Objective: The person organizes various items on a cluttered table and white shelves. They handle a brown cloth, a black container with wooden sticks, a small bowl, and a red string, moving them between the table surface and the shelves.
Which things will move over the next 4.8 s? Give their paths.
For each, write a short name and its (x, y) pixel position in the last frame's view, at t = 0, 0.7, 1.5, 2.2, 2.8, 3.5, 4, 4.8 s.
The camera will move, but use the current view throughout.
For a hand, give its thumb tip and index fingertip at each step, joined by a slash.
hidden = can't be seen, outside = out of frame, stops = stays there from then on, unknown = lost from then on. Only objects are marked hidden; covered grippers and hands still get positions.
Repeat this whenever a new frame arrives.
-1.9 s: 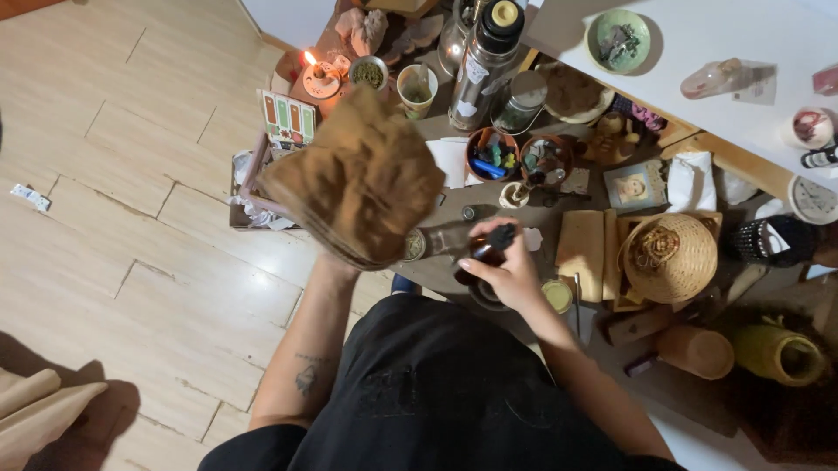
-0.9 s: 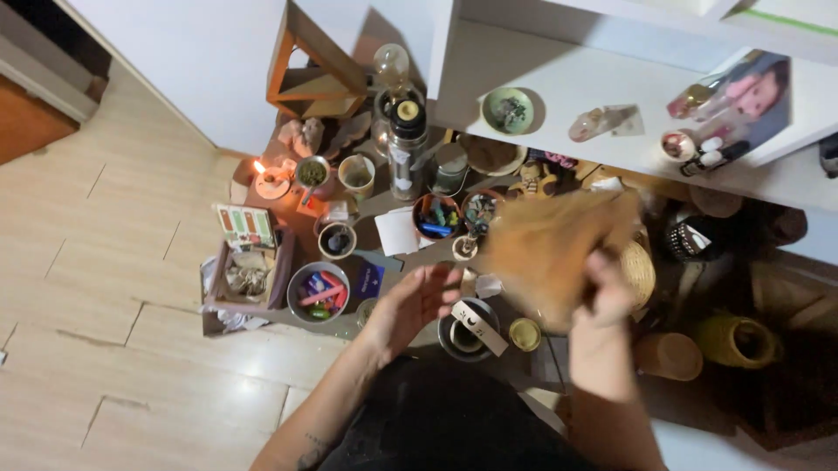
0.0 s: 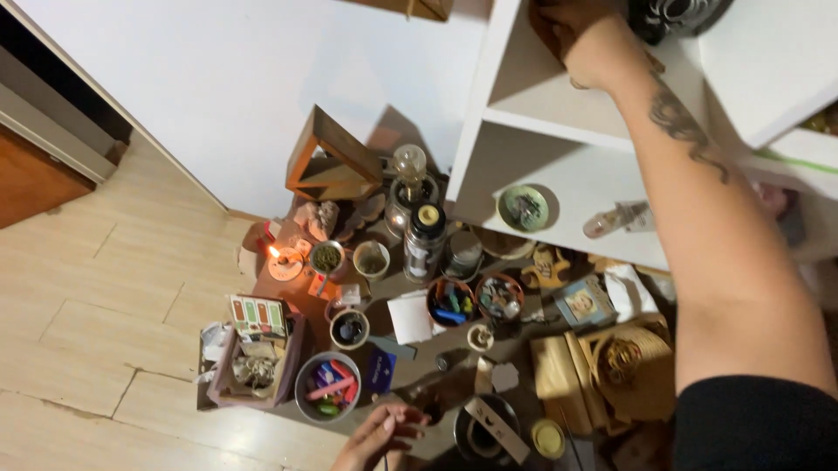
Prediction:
brown cloth: (550, 24) (519, 75) (604, 100) (574, 8) (523, 38) (670, 110) (672, 109) (600, 31)
black cauldron pot: (678, 13) (678, 13) (678, 13) (678, 13) (678, 13) (678, 13) outside outside
left hand: (392, 416)/(407, 413) (383, 413)/(401, 412) (431, 431)/(449, 434) unknown
right hand: (561, 24)/(537, 13) (541, 100)/(521, 92) (626, 119)/(586, 94) (581, 32)/(586, 26) (546, 53)/(521, 53) (687, 134)/(651, 101) (705, 131)/(669, 85) (605, 39)/(571, 17)

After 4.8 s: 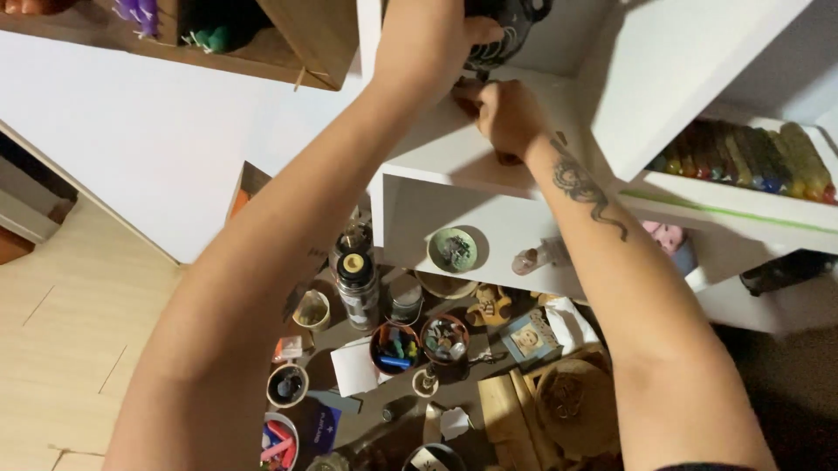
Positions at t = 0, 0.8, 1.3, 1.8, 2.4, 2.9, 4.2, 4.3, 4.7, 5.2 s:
brown cloth: (474, 99) (591, 136) (592, 147) (594, 87) (411, 144) (538, 160) (552, 457) (522, 458) (548, 425) (533, 394)
black cauldron pot: (498, 29) (494, 69) (414, 207) (294, 338) (297, 361) (250, 408) (486, 367) (478, 364) (484, 363) (462, 379)
bunch of wooden sticks: hidden hidden (413, 251) (260, 422) (234, 466) outside (483, 417) (475, 407) (493, 440) outside
left hand: (494, 31)/outside (475, 87)/(471, 27) (384, 279)/(377, 228) (241, 404)/(247, 362) (214, 456)/(233, 402) outside/(183, 454) (479, 461)/(479, 417) (469, 449)/(470, 405) (470, 438)/(464, 404) outside/(442, 364)
right hand: (479, 106)/(449, 88) (549, 137)/(553, 150) (545, 143)/(541, 170) (555, 96)/(558, 104) (413, 159)/(406, 164) (482, 136)/(468, 134) (538, 351)/(502, 328) (530, 343)/(497, 324) (570, 397)/(532, 347) (574, 417)/(550, 379)

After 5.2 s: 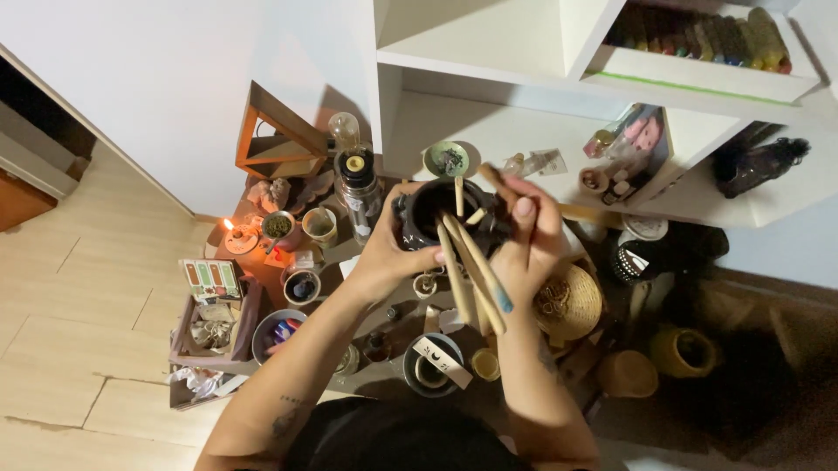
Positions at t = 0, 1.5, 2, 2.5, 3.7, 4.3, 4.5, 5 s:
brown cloth: (498, 190) (483, 292) (469, 284) (470, 295) (454, 257) (434, 315) (441, 305) (444, 322)
black cauldron pot: (449, 220) (443, 235) (439, 228) (443, 239) (424, 248) (424, 235) (428, 243) (447, 253)
bunch of wooden sticks: (471, 272) (508, 219) (503, 206) (492, 204) (417, 174) (417, 158) (418, 163) (452, 175)
left hand: (448, 254)/(429, 185) (450, 264)/(414, 191) (461, 270)/(408, 185) (445, 284)/(419, 189) (452, 290)/(402, 197) (444, 274)/(387, 179) (445, 279)/(403, 188) (451, 296)/(429, 193)
right hand: (527, 197)/(512, 182) (517, 251)/(502, 237) (486, 260)/(478, 247) (499, 260)/(489, 246) (472, 271)/(444, 262) (472, 281)/(478, 231) (487, 267)/(482, 227) (492, 213)/(476, 192)

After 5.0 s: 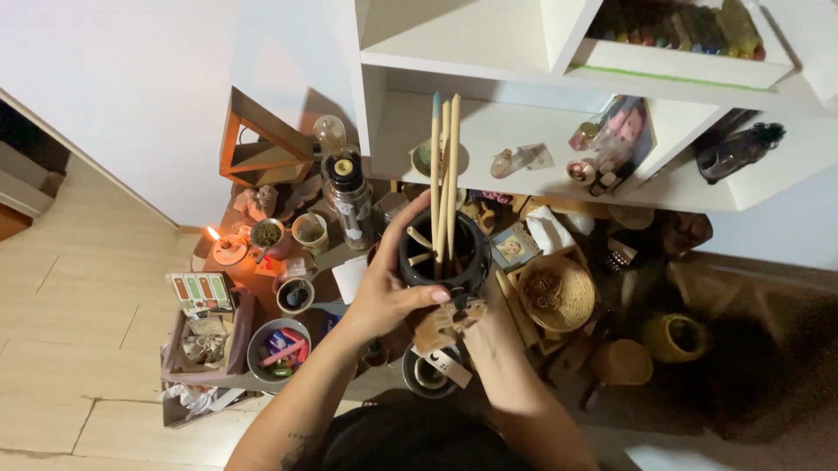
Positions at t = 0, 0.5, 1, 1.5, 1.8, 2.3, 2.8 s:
brown cloth: (445, 324) (452, 305) (487, 301) (491, 335) (486, 312) (564, 273) (536, 235)
black cauldron pot: (444, 255) (476, 245) (432, 263) (436, 296) (434, 274) (466, 254) (447, 259)
bunch of wooden sticks: (445, 177) (509, 178) (508, 233) (509, 298) (501, 251) (505, 213) (445, 178)
left hand: (452, 298)/(423, 196) (453, 267)/(433, 199) (462, 302)/(413, 196) (454, 358)/(421, 226) (456, 318)/(420, 208) (486, 296)/(459, 218) (473, 299)/(465, 215)
right hand: (488, 213)/(470, 192) (481, 240)/(471, 219) (519, 233)/(526, 218) (477, 258)/(444, 247) (492, 223)/(480, 216) (491, 221)/(484, 205) (442, 172)/(446, 164)

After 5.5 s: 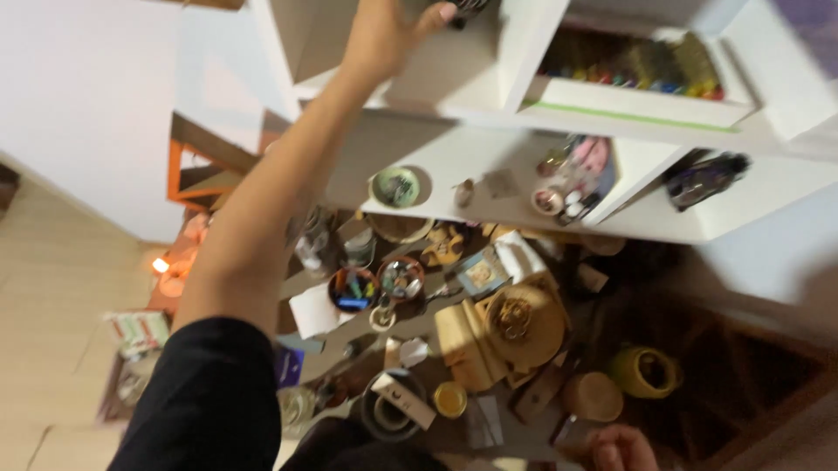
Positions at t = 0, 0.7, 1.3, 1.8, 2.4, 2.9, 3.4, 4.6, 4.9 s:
brown cloth: hidden (283, 460) outside outside outside outside outside outside outside
black cauldron pot: (469, 9) hidden hidden hidden (450, 15) hidden hidden hidden hidden
small green bowl: (394, 187) (394, 187) (387, 192) (361, 220) (364, 49) hidden hidden hidden hidden
left hand: (450, 16)/outside (255, 456)/(251, 441) outside outside outside outside outside outside outside
right hand: (605, 434)/(595, 437) (385, 357)/(372, 352) (408, 206)/(408, 200) (407, 212)/(398, 204) (405, 61)/(402, 48) (418, 69)/(420, 84) (263, 453)/(250, 440) (409, 329)/(405, 308) (420, 306)/(422, 309)

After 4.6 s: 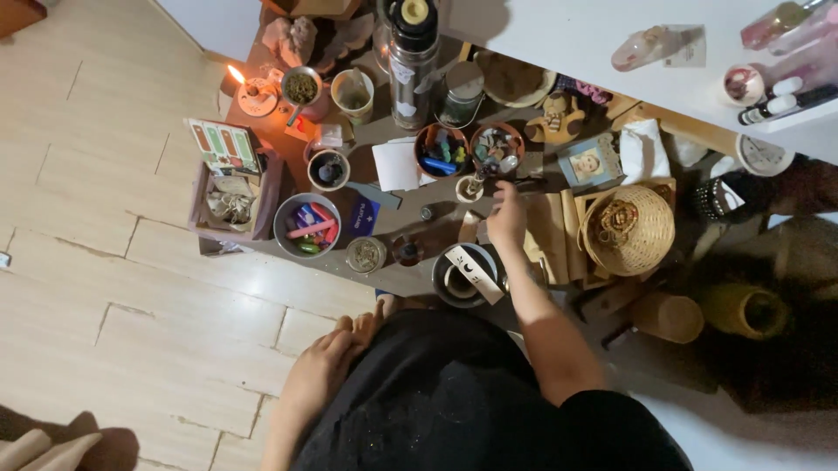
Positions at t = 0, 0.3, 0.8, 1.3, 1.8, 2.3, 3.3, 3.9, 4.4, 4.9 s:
brown cloth: (367, 324) (368, 326) (370, 330) (371, 330) (375, 323) (368, 322) (369, 316) (368, 322) (365, 342) (367, 338)
terracotta bowl of pale stones: (498, 148) (498, 148) (498, 147) (505, 153) (633, 123) outside outside hidden hidden hidden
terracotta bowl of blue and green pieces: (443, 149) (443, 149) (443, 149) (443, 149) (443, 149) (443, 149) (443, 149) (443, 149) (439, 153) (464, 152)
left hand: (360, 351)/(354, 351) (360, 351)/(357, 351) (362, 354)/(362, 352) (365, 353)/(361, 352) (369, 338)/(368, 337) (361, 342)/(357, 343) (361, 337)/(356, 335) (363, 348)/(360, 343) (364, 364)/(360, 362) (365, 360)/(361, 360)
right hand: (497, 210)/(497, 187) (517, 188)/(517, 191) (513, 166)/(516, 164) (523, 169)/(531, 163) (679, 151)/(668, 132) outside outside (542, 147)/(545, 145) (465, 139)/(464, 148) (490, 142)/(489, 148)

